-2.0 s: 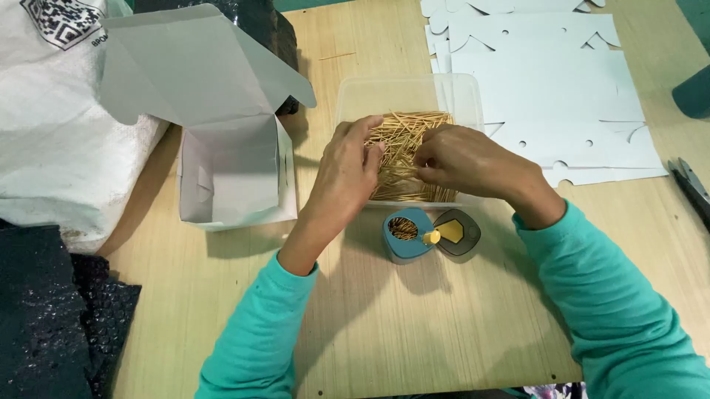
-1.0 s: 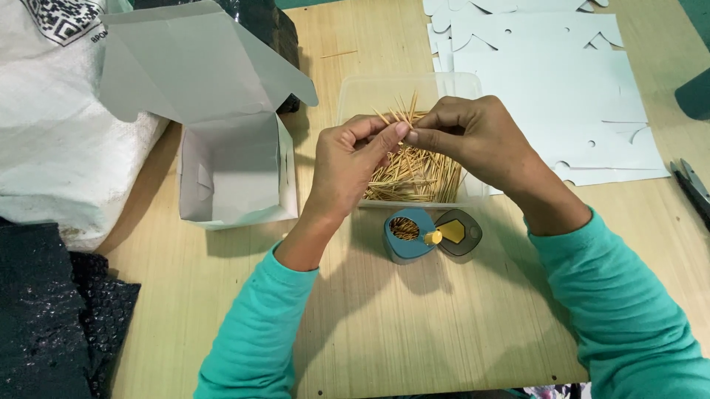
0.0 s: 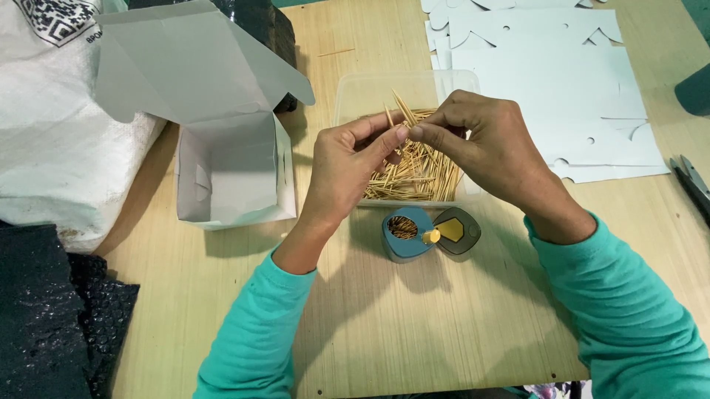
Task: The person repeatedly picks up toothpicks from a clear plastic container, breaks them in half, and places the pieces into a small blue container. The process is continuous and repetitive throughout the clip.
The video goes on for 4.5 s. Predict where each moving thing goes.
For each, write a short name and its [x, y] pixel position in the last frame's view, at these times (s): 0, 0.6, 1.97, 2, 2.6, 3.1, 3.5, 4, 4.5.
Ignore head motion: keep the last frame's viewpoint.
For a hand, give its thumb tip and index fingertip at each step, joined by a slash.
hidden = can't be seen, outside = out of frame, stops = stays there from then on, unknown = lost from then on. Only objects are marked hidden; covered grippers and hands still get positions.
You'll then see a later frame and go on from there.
small bunch of toothpicks: [405, 122] [404, 127] [396, 204] [396, 205] [386, 214] [390, 220] [394, 219] hidden hidden
left hand: [404, 134]/[402, 120] [411, 128]/[413, 131] [401, 212]/[364, 223] [400, 214]/[363, 225] [381, 215]/[352, 226] [371, 215]/[351, 221] [369, 216]/[351, 217] [385, 198]/[378, 218] [386, 178]/[381, 194]
right hand: [415, 127]/[416, 132] [419, 140]/[412, 124] [406, 206]/[404, 196] [404, 207]/[403, 198] [387, 213]/[399, 221] [390, 221]/[397, 212] [395, 222]/[394, 214] [399, 188]/[402, 188] [428, 200]/[407, 177]

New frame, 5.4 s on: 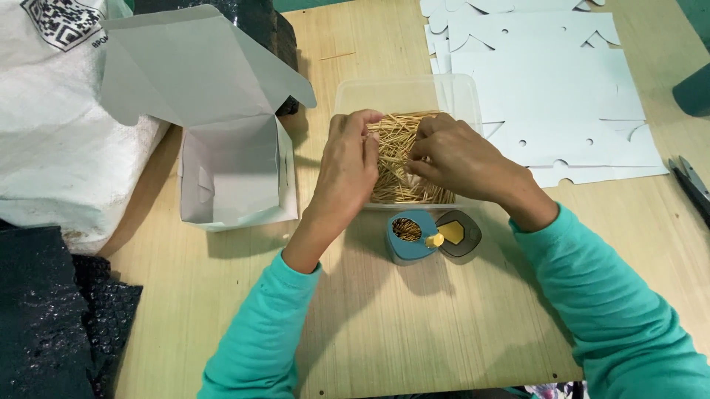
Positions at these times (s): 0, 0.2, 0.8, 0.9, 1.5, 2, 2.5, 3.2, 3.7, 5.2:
small bunch of toothpicks: [390, 155] [388, 133] [397, 118] [396, 118] [396, 119] [411, 126] [418, 140] [414, 164] [399, 199] hidden
left hand: [368, 134]/[374, 116] [361, 117]/[362, 99] [401, 128]/[401, 119] [397, 125]/[399, 120] [394, 122]/[394, 120] [412, 141]/[422, 139] [425, 159]/[429, 165] [418, 180]/[419, 192] [404, 214]/[380, 230] [378, 173]/[376, 186]
right hand: [410, 167]/[415, 166] [409, 146]/[415, 151] [401, 134]/[394, 140] [397, 137]/[397, 145] [404, 129]/[402, 146] [416, 125]/[411, 114] [418, 135]/[417, 126] [418, 158]/[413, 137] [408, 202]/[399, 192] [404, 186]/[425, 169]

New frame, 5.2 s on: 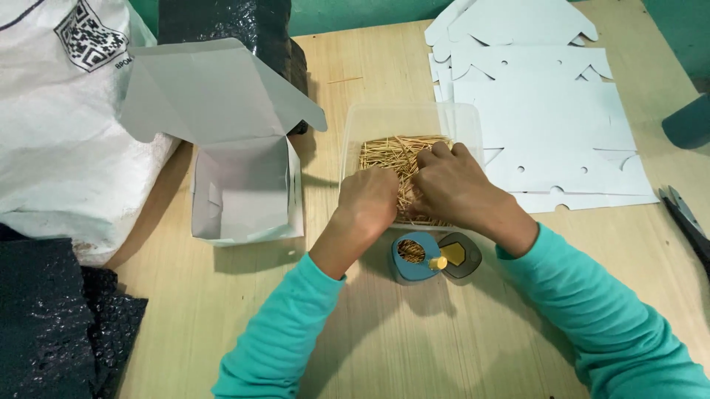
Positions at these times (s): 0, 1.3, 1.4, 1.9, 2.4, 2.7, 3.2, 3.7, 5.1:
small bunch of toothpicks: hidden [400, 161] [398, 159] [402, 174] [408, 163] [414, 164] [416, 164] [415, 169] [409, 251]
left hand: [384, 195]/[382, 208] [386, 164]/[382, 177] [385, 162]/[390, 169] [410, 167]/[409, 168] [418, 167]/[417, 157] [419, 171]/[419, 160] [420, 172]/[399, 114] [425, 184]/[399, 117] [400, 253]/[394, 204]
right hand: [409, 208]/[429, 193] [428, 154]/[431, 162] [432, 148]/[431, 155] [436, 121]/[427, 105] [421, 148]/[413, 121] [423, 153]/[418, 127] [418, 159]/[413, 137] [418, 167]/[411, 150] [413, 246]/[402, 240]

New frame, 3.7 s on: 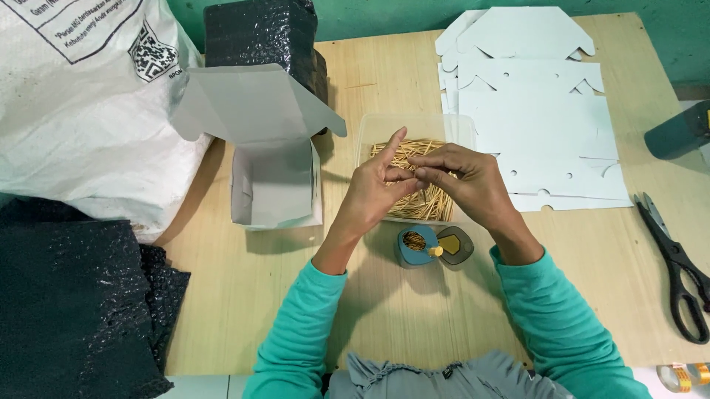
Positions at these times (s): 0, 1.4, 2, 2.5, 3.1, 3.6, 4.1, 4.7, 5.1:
small bunch of toothpicks: [415, 173] [407, 239] [409, 225] hidden hidden hidden hidden hidden hidden
left hand: [422, 185]/[404, 128] [400, 240]/[397, 200] [392, 233]/[398, 208] [400, 228]/[409, 210] [399, 232]/[412, 217] [373, 230]/[389, 220] [389, 199]/[390, 206] [379, 158]/[384, 160] [408, 170]/[411, 166]
right hand: [417, 172]/[412, 158] [410, 236]/[402, 230] [424, 240]/[407, 220] [420, 268]/[414, 231] [425, 261]/[415, 218] [422, 192]/[427, 193] [416, 184]/[421, 190] [416, 175]/[416, 175] [414, 175]/[411, 173]

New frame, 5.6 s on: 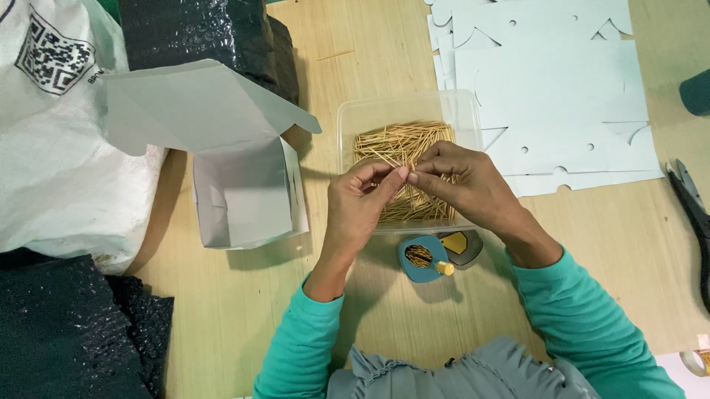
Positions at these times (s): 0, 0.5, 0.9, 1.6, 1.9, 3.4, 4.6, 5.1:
small bunch of toothpicks: [402, 167] [398, 167] [400, 171] [408, 173] [420, 179] [424, 235] [410, 255] hidden
left hand: [407, 172]/[405, 174] [393, 162]/[398, 172] [400, 167]/[403, 175] [403, 173]/[387, 144] [424, 189]/[424, 170] [431, 239]/[414, 257] [396, 253]/[383, 267] [397, 254]/[384, 266]
right hand: [411, 179]/[402, 175] [413, 175]/[404, 170] [407, 185]/[407, 171] [419, 172]/[418, 172] [420, 172]/[417, 171] [437, 234]/[422, 221] [413, 263]/[416, 244] [416, 264]/[425, 248]

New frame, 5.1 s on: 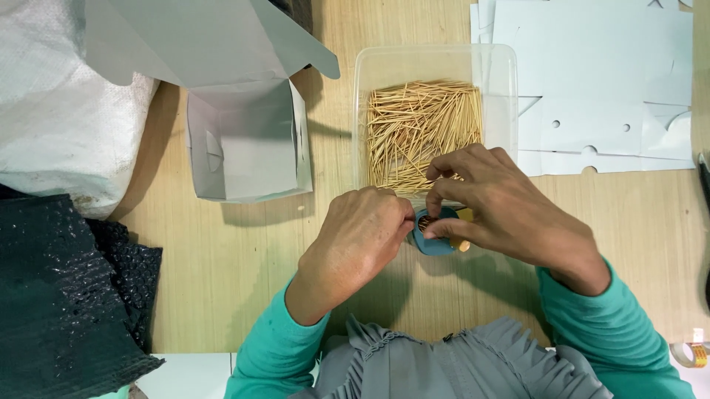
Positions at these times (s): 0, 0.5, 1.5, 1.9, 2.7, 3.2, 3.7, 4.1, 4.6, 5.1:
small bunch of toothpicks: hidden hidden [439, 143] [446, 139] [455, 136] [454, 147] [437, 207] [425, 217] [425, 222] [429, 227]
left hand: [407, 222]/[392, 233] [401, 175]/[399, 186] [434, 147]/[436, 151] [447, 150]/[444, 150] [448, 147]/[444, 150] [461, 161]/[458, 163] [443, 214]/[415, 222] [426, 219]/[412, 224] [413, 215]/[412, 218] [410, 216]/[407, 228]
right hand: [429, 234]/[439, 218] [441, 165]/[439, 152] [450, 139]/[446, 126] [446, 140]/[449, 138] [463, 126]/[453, 121] [457, 136]/[456, 132] [448, 211]/[436, 194] [436, 219]/[426, 211] [436, 226]/[424, 214] [424, 221]/[435, 207]

